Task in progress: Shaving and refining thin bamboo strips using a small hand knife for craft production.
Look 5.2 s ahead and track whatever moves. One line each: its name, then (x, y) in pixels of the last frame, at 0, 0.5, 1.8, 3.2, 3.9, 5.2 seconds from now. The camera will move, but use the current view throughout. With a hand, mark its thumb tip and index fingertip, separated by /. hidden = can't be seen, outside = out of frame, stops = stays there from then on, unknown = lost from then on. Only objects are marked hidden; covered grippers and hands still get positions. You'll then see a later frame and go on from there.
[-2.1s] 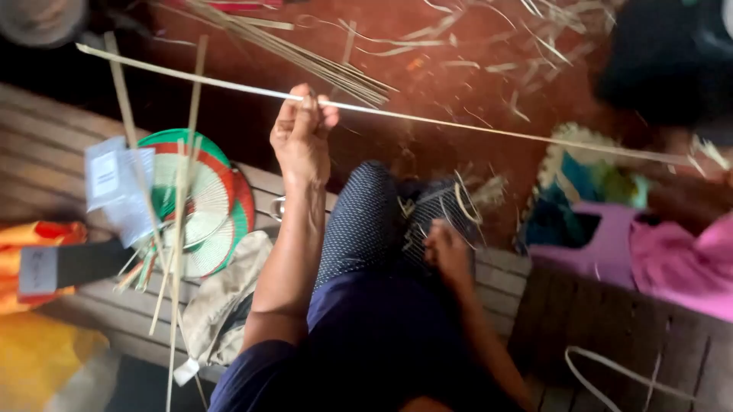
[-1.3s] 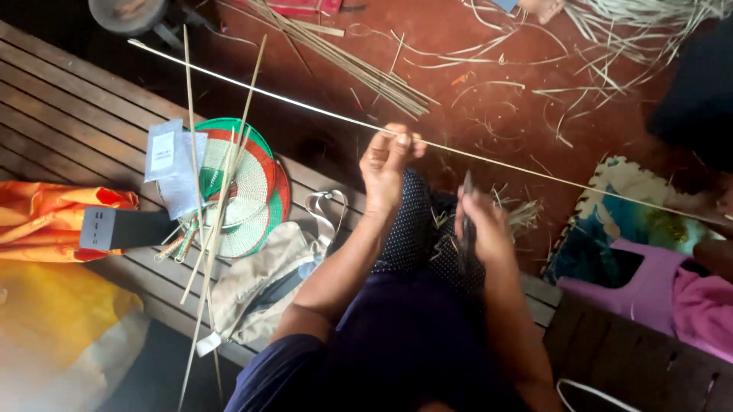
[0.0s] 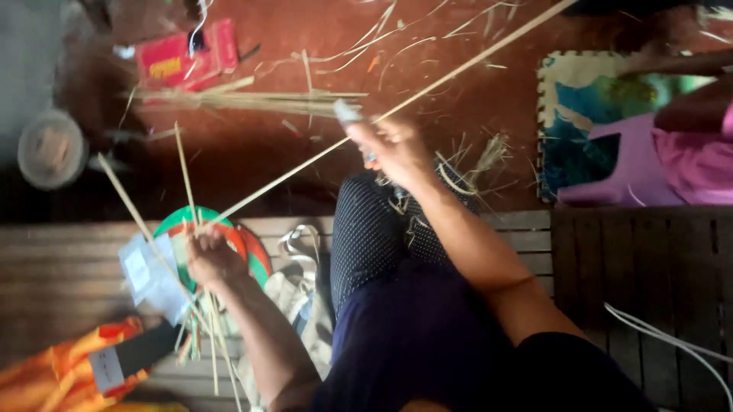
thin bamboo strip: (372, 124) (342, 169) (337, 172) (309, 133) (341, 145) (421, 131)
small knife with black handle: (362, 137) (363, 166) (359, 184) (469, 175) (406, 226) (388, 239)
left hand: (188, 233)/(189, 232) (241, 210)/(238, 199) (289, 189)/(293, 178) (322, 204)/(322, 201) (334, 217)/(343, 210) (363, 237)/(365, 240)
right hand: (352, 130)/(356, 124) (359, 159)/(350, 138) (351, 157)/(340, 151) (478, 157)/(465, 152) (400, 209)/(380, 192) (386, 231)/(365, 217)

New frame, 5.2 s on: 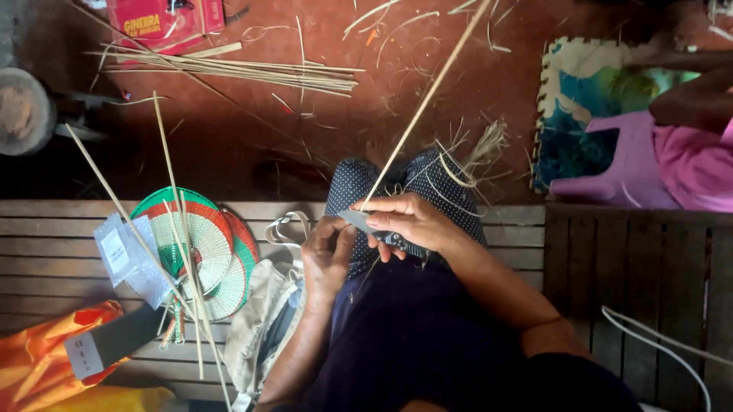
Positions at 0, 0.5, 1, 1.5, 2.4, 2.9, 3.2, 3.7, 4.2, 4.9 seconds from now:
thin bamboo strip: (418, 112) (400, 128) (393, 144) (375, 171) (403, 146) (407, 165) (382, 193) (394, 128) (411, 137) (383, 168)
small knife with black handle: (378, 229) (381, 213) (405, 171) (437, 113) (394, 214) (436, 162) (479, 105) (359, 226) (392, 200) (476, 132)
left hand: (351, 226)/(353, 229) (353, 233)/(355, 230) (341, 262)/(342, 260) (306, 297)/(311, 291) (355, 248)/(359, 245) (324, 294)/(326, 288) (290, 317)/(295, 306) (342, 222)/(341, 228) (332, 240)/(330, 237) (273, 274)/(272, 270)
right hand: (376, 221)/(354, 205) (379, 205)/(360, 189) (398, 152)/(383, 148) (429, 94)/(427, 102) (385, 202)/(365, 202) (427, 144)/(414, 155) (471, 83)/(459, 75) (352, 216)/(338, 198) (383, 182)/(365, 183) (470, 109)/(453, 101)

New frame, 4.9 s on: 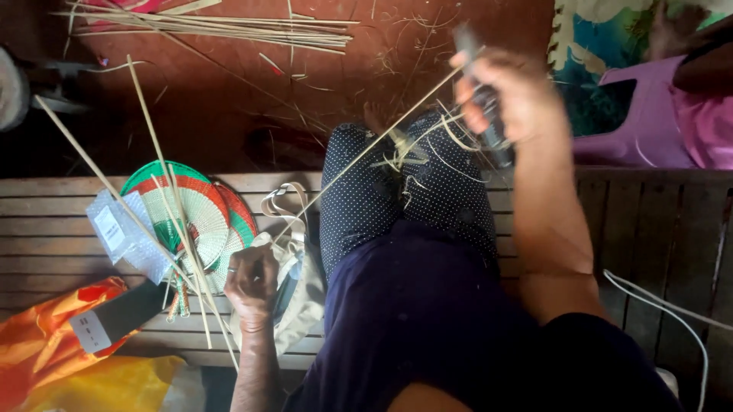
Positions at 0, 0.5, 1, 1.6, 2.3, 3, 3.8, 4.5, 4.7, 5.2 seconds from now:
thin bamboo strip: (378, 140) (358, 96) (380, 101) (395, 121) (362, 124) (328, 127) (414, 124) (406, 98) (411, 105) (387, 142)
small knife with black handle: (483, 97) (366, 198) (372, 196) (419, 134) (540, 49) (430, 130) (456, 105) (381, 192) (389, 192) (424, 119)
left hand: (268, 254)/(267, 250) (338, 197)/(342, 195) (345, 208)/(347, 202) (331, 254)/(334, 252) (216, 232)/(221, 239) (302, 130)/(312, 118) (323, 253)/(333, 235) (359, 194)/(365, 190) (357, 206)/(363, 203) (341, 239)/(347, 238)
right hand: (477, 70)/(458, 60) (356, 187)/(336, 174) (364, 184)/(345, 176) (410, 111)/(394, 117) outside (439, 98)/(419, 89) (457, 87)/(435, 84) (373, 180)/(356, 180) (381, 176)/(365, 180) (417, 105)/(410, 115)

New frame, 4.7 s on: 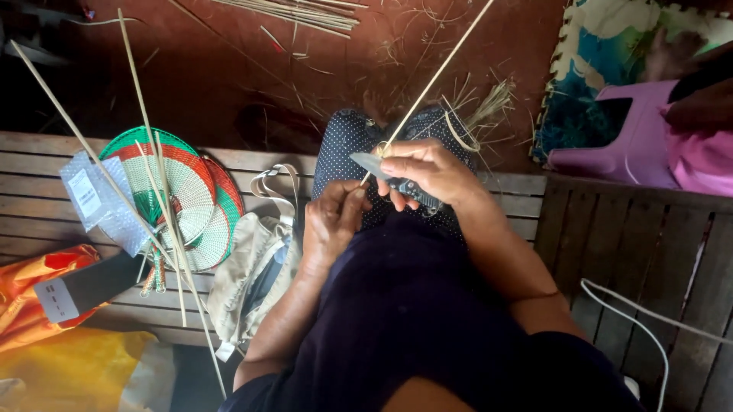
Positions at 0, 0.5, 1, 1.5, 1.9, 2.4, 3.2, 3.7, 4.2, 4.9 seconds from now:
thin bamboo strip: (426, 92) (395, 128) (386, 95) (410, 120) (387, 143) (389, 99) (409, 123) (399, 163) (419, 101) (407, 146)
small knife with black handle: (393, 179) (435, 109) (377, 192) (404, 165) (453, 103) (380, 212) (412, 180) (461, 111) (382, 207) (429, 156)
left hand: (358, 190)/(364, 188) (337, 224)/(343, 223) (339, 197)/(341, 196) (342, 213)/(342, 211) (321, 223)/(323, 220) (347, 210)/(354, 204) (351, 238)/(354, 230) (340, 254)/(346, 249) (355, 212)/(357, 209) (346, 243)/(349, 239)
right hand: (387, 162)/(370, 164) (430, 93)/(422, 102) (367, 176)/(349, 161) (397, 147)/(377, 148) (450, 77)/(445, 83) (377, 205)/(348, 188) (409, 167)/(376, 148) (460, 91)/(439, 85) (378, 199)/(355, 184) (425, 138)/(411, 149)

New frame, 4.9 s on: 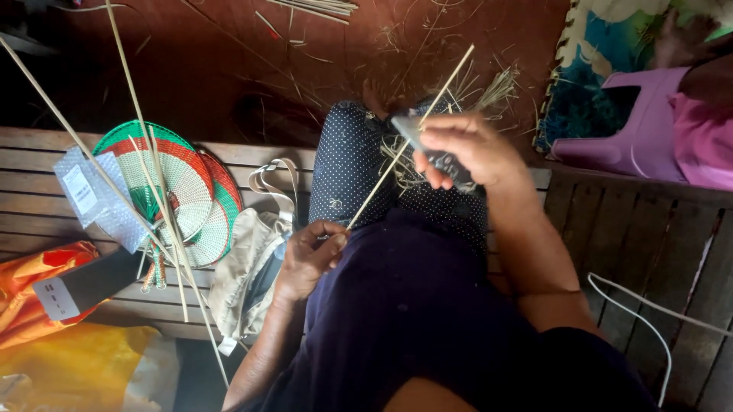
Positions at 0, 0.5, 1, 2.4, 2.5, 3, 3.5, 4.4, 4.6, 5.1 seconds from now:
thin bamboo strip: (408, 141) (381, 106) (435, 102) (418, 81) (414, 83) (421, 90) stops
small knife with black handle: (431, 151) (481, 109) (405, 174) (395, 185) (393, 185) (410, 166) (419, 153) (407, 181) (404, 178) (407, 170)
left hand: (345, 240)/(348, 236) (333, 216)/(334, 215) (358, 194)/(353, 195) (363, 192)/(364, 192) (362, 193)/(364, 193) (365, 203)/(368, 203) (361, 205)/(362, 203) (364, 201)/(364, 200) stops
right hand: (426, 132)/(411, 144) (471, 90)/(464, 73) (400, 159)/(382, 157) (390, 175)/(369, 160) (391, 175)/(368, 159) (409, 149)/(386, 134) (418, 136)/(394, 124) (403, 159)/(378, 155) (401, 166)/(375, 153) (405, 158)/(379, 141)

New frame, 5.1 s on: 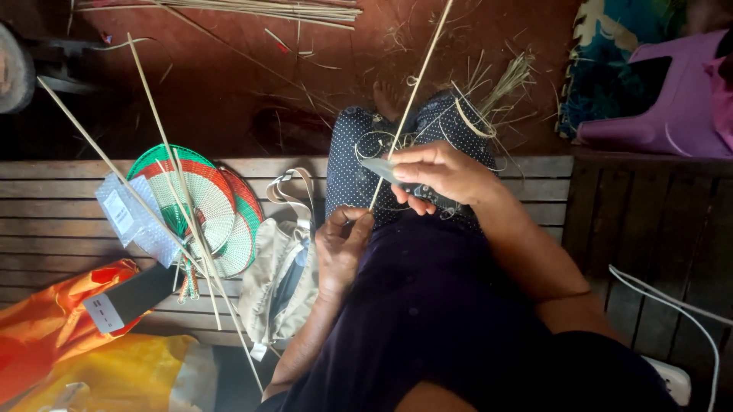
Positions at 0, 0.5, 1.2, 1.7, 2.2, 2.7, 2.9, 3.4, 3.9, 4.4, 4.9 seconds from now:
thin bamboo strip: (410, 105) (413, 115) (406, 139) (139, 144) (393, 114) (430, 98) (421, 90) (442, 93) (425, 107) (413, 107) (418, 112)
small knife with black handle: (404, 182) (423, 153) (459, 96) (427, 198) (446, 133) (480, 87) (405, 167) (420, 173) (430, 147) (402, 191) (415, 173)
left hand: (369, 217)/(371, 216) (370, 229)/(370, 227) (351, 245)/(352, 241) (197, 133)/(200, 133) (299, 146)/(304, 148) (331, 214)/(330, 204) (370, 201)/(362, 192) (371, 213)/(367, 205) (364, 229)/(365, 223) (373, 201)/(378, 203) (372, 215)/(379, 213)
right hand: (400, 171)/(375, 157) (417, 137)/(393, 135) (460, 70)/(446, 64) (416, 173)/(392, 162) (457, 104)/(440, 87) (480, 70)/(465, 39) (399, 146)/(390, 147) (412, 156)/(392, 155) (423, 134)/(403, 127) (396, 178)/(375, 166) (408, 157)/(388, 147)

